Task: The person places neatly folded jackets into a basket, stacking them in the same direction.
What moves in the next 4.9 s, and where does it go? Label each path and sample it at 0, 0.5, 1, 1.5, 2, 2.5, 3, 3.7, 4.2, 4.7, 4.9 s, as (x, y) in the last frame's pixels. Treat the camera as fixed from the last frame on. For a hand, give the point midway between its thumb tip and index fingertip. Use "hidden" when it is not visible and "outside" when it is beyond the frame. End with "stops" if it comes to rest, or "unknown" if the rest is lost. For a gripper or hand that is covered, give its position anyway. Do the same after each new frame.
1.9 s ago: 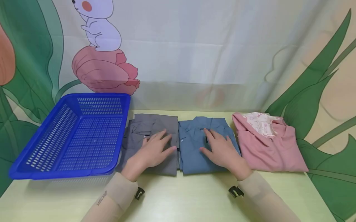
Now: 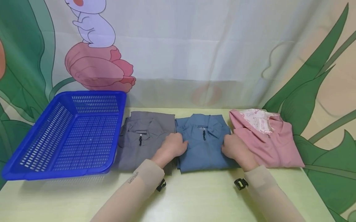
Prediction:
folded blue jacket: (205, 143) (205, 143) (205, 145) (204, 147) (204, 148) (205, 150) (203, 148) (183, 140) (158, 137) (129, 131) (121, 129)
left hand: (180, 141) (179, 139) (178, 137) (179, 135) (177, 130) (178, 134) (175, 133) (154, 125) (129, 121) (101, 115) (93, 112)
right hand: (216, 141) (219, 134) (217, 140) (217, 137) (216, 137) (217, 137) (213, 133) (197, 123) (178, 118) (158, 114) (150, 112)

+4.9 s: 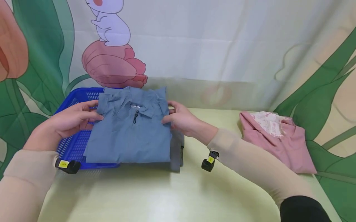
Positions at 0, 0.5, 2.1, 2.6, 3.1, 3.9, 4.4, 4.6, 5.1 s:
folded blue jacket: (131, 126) (111, 121) (95, 139) stops
folded gray jacket: (176, 148) (176, 148) (176, 148) (176, 148) (156, 142) (169, 145) (176, 146) (180, 148) (189, 152)
left hand: (106, 108) (90, 102) unknown
right hand: (160, 111) (141, 106) (131, 114) (152, 124) (158, 129) unknown

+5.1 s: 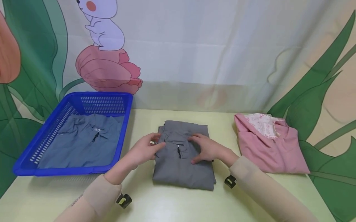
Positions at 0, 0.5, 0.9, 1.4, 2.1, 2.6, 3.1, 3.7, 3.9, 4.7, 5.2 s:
folded gray jacket: (184, 155) (186, 157) (186, 156) (188, 158) (188, 159) (187, 159) (188, 159) (184, 155) (182, 152) (157, 138) (136, 132)
left hand: (161, 136) (159, 141) (159, 142) (164, 141) (164, 141) (165, 142) (164, 142) (161, 136) (159, 133) (132, 118) (115, 111)
right hand: (184, 146) (194, 139) (206, 139) (203, 145) (200, 143) (199, 143) (200, 141) (201, 137) (199, 134) (179, 120) (162, 115)

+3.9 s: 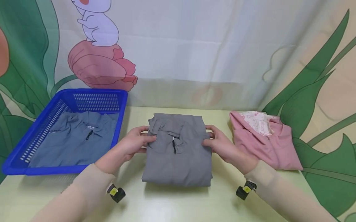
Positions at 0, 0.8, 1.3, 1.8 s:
folded gray jacket: (178, 150) (152, 136) (131, 129) (103, 120)
left hand: (155, 131) (127, 116) (109, 108) (87, 97)
right hand: (195, 132) (175, 118) (157, 113) (136, 106)

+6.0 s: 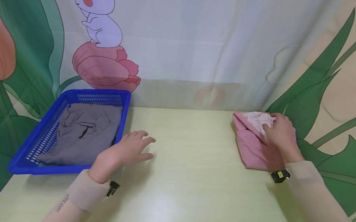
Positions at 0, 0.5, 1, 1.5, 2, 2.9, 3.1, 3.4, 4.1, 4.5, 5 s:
folded pink hooded jacket: (269, 142) (267, 142) (260, 142) (245, 140) (232, 138) (207, 139) (201, 141) (194, 143) (185, 148) stops
left hand: (153, 144) (160, 155) (160, 160) (158, 162) (157, 163) (153, 156) (152, 156) (151, 150) (151, 146) (156, 144) (159, 143)
right hand: (253, 118) (255, 129) (247, 130) (236, 127) (226, 126) (206, 130) (200, 131) (194, 133) (196, 132) (207, 136) (205, 138)

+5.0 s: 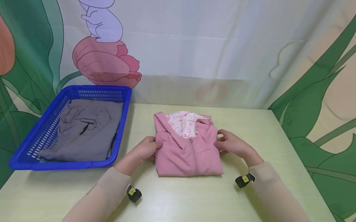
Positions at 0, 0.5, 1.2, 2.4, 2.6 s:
folded pink hooded jacket: (187, 145) (188, 144) (188, 143) (186, 133) (180, 129)
left hand: (160, 140) (164, 138) (166, 137) (162, 128) (156, 125)
right hand: (206, 136) (206, 135) (207, 135) (205, 122) (201, 118)

